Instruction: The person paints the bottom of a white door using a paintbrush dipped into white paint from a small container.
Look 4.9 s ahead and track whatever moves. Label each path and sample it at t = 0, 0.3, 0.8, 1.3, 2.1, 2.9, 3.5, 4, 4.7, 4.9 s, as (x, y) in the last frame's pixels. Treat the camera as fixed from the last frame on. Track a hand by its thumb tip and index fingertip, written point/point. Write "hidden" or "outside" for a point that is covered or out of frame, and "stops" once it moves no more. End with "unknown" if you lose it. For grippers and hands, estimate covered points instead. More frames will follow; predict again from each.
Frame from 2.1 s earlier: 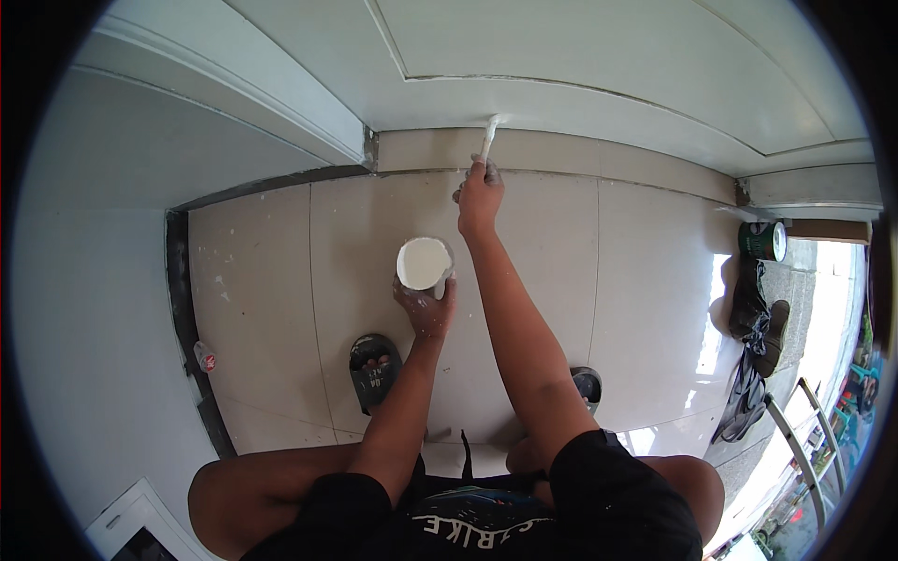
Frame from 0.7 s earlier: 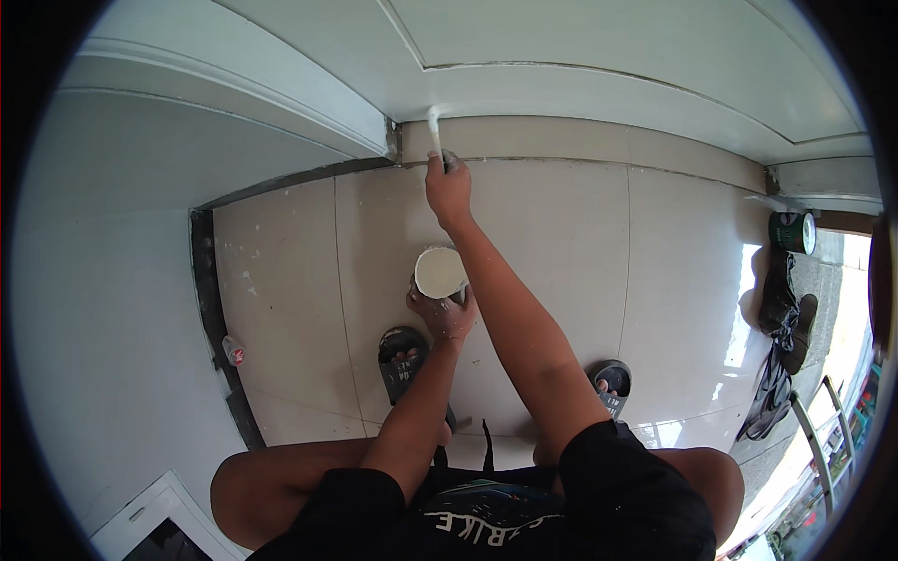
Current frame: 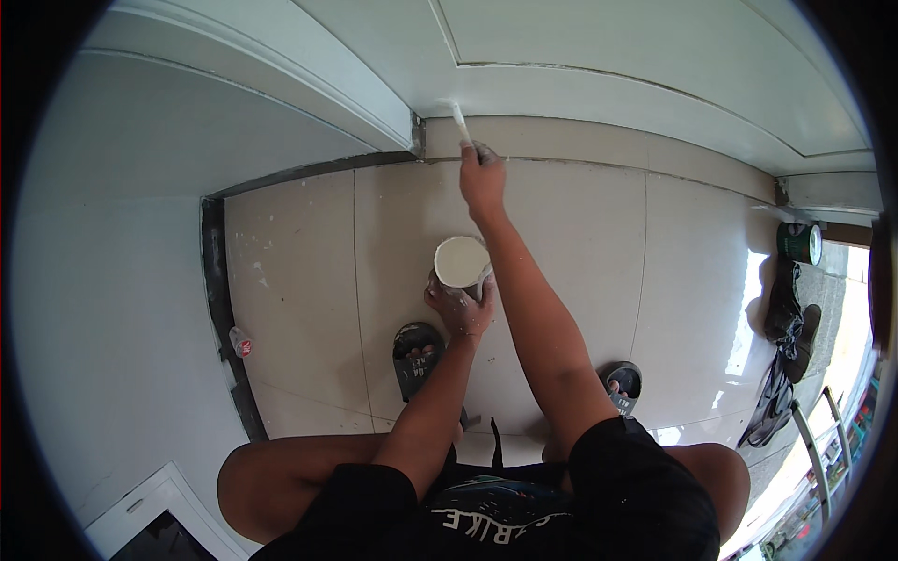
paintbrush with gray handle: (466, 135) (479, 143) (475, 118) (530, 146) (544, 149) (517, 146) (549, 150) (518, 144) (559, 151) (563, 150)
right hand: (464, 147)/(461, 156) (489, 154)/(484, 166) (466, 138)/(460, 142) (533, 161)/(532, 171) (551, 161)/(533, 160) (521, 150)/(501, 153) (556, 153)/(537, 154) (521, 147)/(502, 146) (558, 154)/(539, 154) (560, 157)/(539, 153)

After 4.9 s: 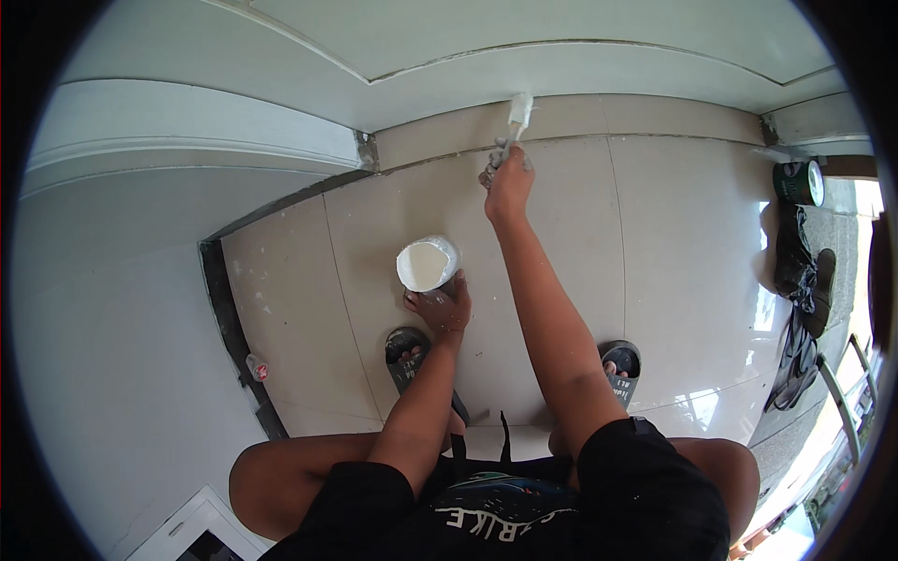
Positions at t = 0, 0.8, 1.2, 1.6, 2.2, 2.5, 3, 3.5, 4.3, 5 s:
small cup of white paint: (427, 265) (431, 260) (441, 234) (570, 227) (622, 229) (640, 232) (639, 219) (658, 205) (669, 180) (640, 220)
paintbrush with gray handle: (514, 133) (389, 166) (531, 217) (682, 266) (672, 259) (684, 249) (713, 248) (731, 229) (721, 212) (721, 133)
left hand: (462, 273)/(418, 267) (467, 271)/(418, 261) (470, 245)/(418, 242) (572, 247)/(540, 208) (617, 250)/(602, 204) (632, 247)/(620, 202) (630, 241)/(617, 192) (645, 229)/(627, 183) (673, 212)/(645, 167) (651, 245)/(636, 195)
right hand: (512, 141)/(491, 141) (405, 172)/(406, 176) (553, 238)/(556, 216) (704, 293)/(707, 272) (692, 278)/(683, 257) (700, 272)/(690, 253) (733, 273)/(729, 253) (743, 252)/(750, 239) (734, 234)/(736, 232) (718, 141)/(716, 149)

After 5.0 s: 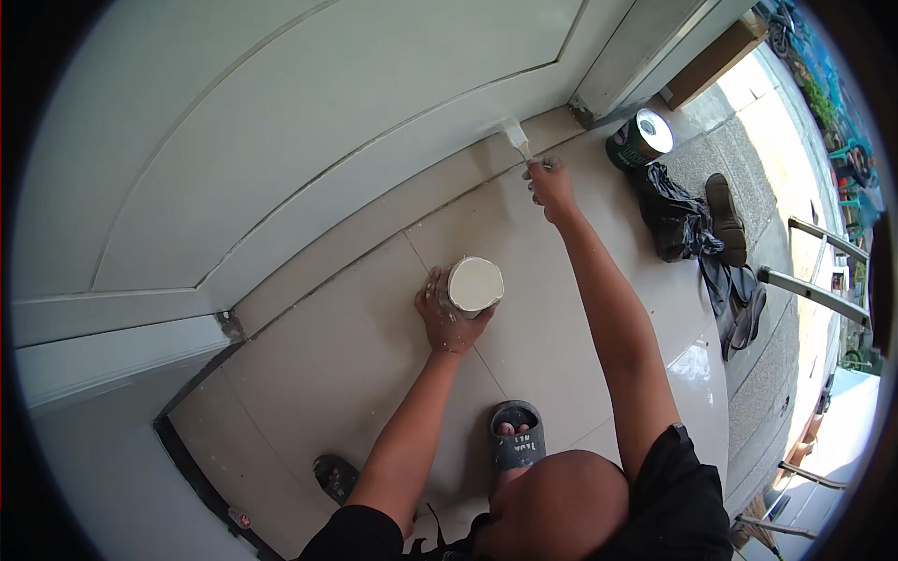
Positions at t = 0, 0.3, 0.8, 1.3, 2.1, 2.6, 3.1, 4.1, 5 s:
paintbrush with gray handle: (526, 151) (465, 174) (526, 145) (547, 141) (542, 141) (556, 139) (499, 159) (584, 130) (562, 137)
right hand: (525, 163)/(528, 171) (479, 178)/(484, 182) (520, 153)/(525, 158) (545, 148)/(546, 155) (539, 145)/(545, 154) (548, 146)/(550, 152) (513, 167)/(518, 171) (572, 135)/(574, 143) (553, 143)/(554, 153)

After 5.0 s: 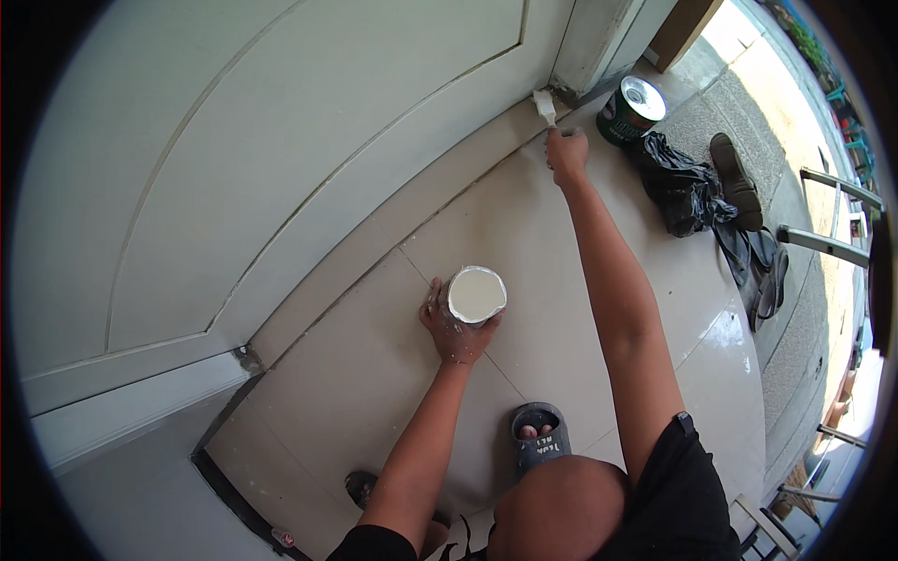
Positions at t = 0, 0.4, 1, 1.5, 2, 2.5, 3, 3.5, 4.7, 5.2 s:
small cup of white paint: (474, 297) (473, 296) (471, 298) (472, 296) (474, 295) (475, 294) (481, 286) (476, 289) (488, 278) (488, 285)
paintbrush with gray handle: (551, 121) (484, 158) (490, 150) (544, 124) (545, 120) (527, 159) (549, 264) (488, 279) (538, 255) (546, 241)
right hand: (543, 129)/(546, 139) (496, 163)/(502, 168) (502, 155)/(511, 159) (540, 133)/(543, 140) (542, 134)/(546, 141) (537, 193)/(538, 178) (575, 276)/(588, 245) (482, 282)/(483, 266) (558, 238)/(558, 234) (588, 234)/(578, 237)

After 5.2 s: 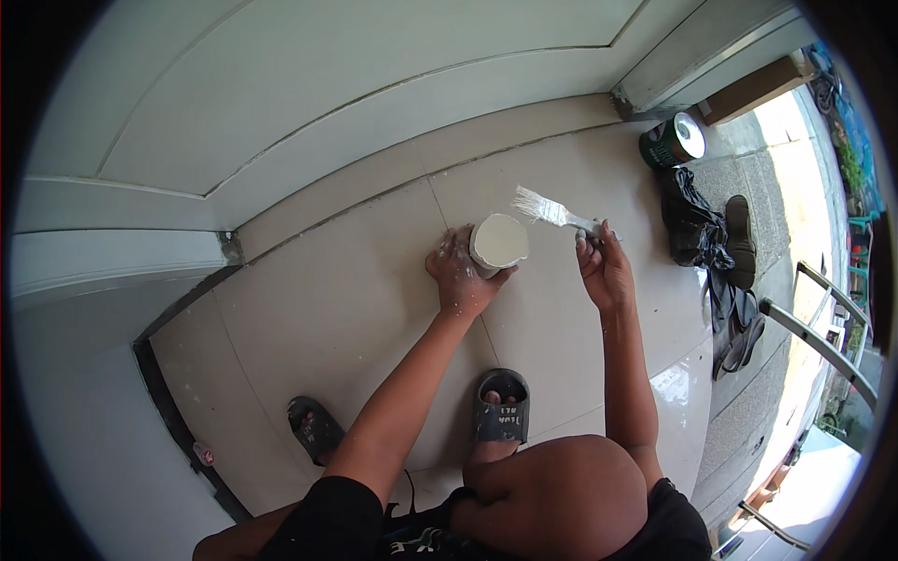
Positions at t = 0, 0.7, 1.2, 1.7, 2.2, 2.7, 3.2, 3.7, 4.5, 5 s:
small cup of white paint: (497, 244) (484, 251) (480, 252) (483, 251) (479, 251) (480, 251) (479, 251) (476, 250) (474, 250) (469, 249)
paintbrush with gray handle: (567, 219) (576, 127) (580, 124) (597, 123) (572, 123) (601, 112) (616, 119) (615, 121) (626, 110) (613, 109)
left hand: (512, 268)/(474, 227) (496, 275)/(465, 234) (493, 276)/(461, 234) (496, 276)/(462, 234) (493, 276)/(459, 234) (492, 276)/(459, 233) (492, 275)/(459, 232) (491, 275)/(457, 232) stops
right hand: (607, 225)/(596, 225) (592, 135)/(589, 136) (598, 132)/(594, 133) (608, 130)/(604, 131) (588, 127)/(584, 129) (617, 120)/(612, 119) (627, 127)/(620, 126) (615, 124)/(610, 126) (631, 113)/(629, 116) (625, 115)/(621, 116)

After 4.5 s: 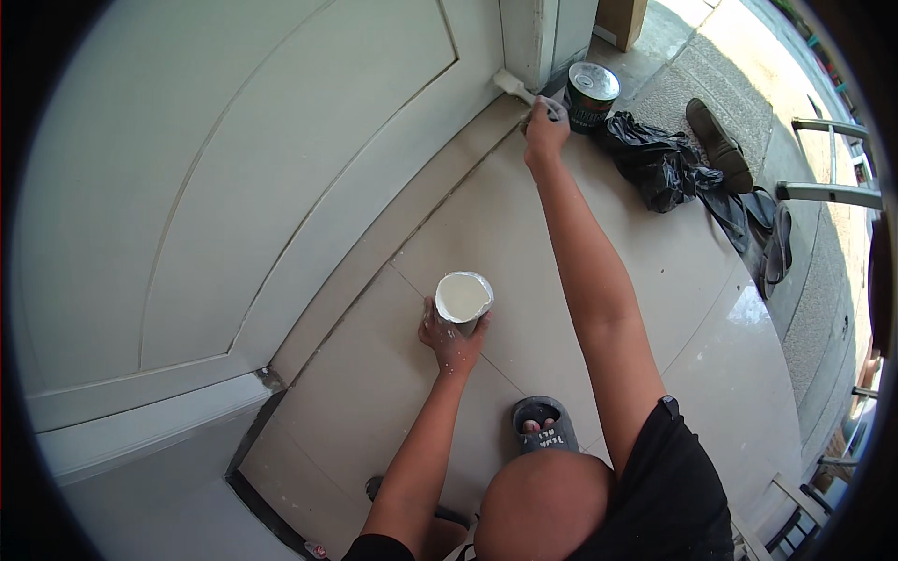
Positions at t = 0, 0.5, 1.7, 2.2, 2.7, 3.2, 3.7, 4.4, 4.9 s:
small cup of white paint: (463, 302) (459, 302) (466, 305) (395, 391) (434, 342) (468, 338) (503, 289) (554, 127) (515, 34)
paintbrush with gray handle: (529, 97) (517, 104) (516, 227) (426, 320) (476, 367) (500, 339) (568, 310) (609, 134) outside
left hand: (487, 317)/(440, 295) (485, 317)/(437, 296) (492, 321)/(447, 292) (428, 396)/(389, 374) (464, 354)/(392, 331) (492, 352)/(425, 323) (529, 317)/(456, 270) (595, 167)/(514, 108) (541, 63)/(474, 33)
right hand: (535, 96)/(537, 100) (530, 103)/(529, 106) (560, 210)/(540, 209) (453, 318)/(439, 310) (494, 359)/(498, 342) (490, 342)/(498, 326) (570, 298)/(573, 290) (628, 165)/(615, 118) outside

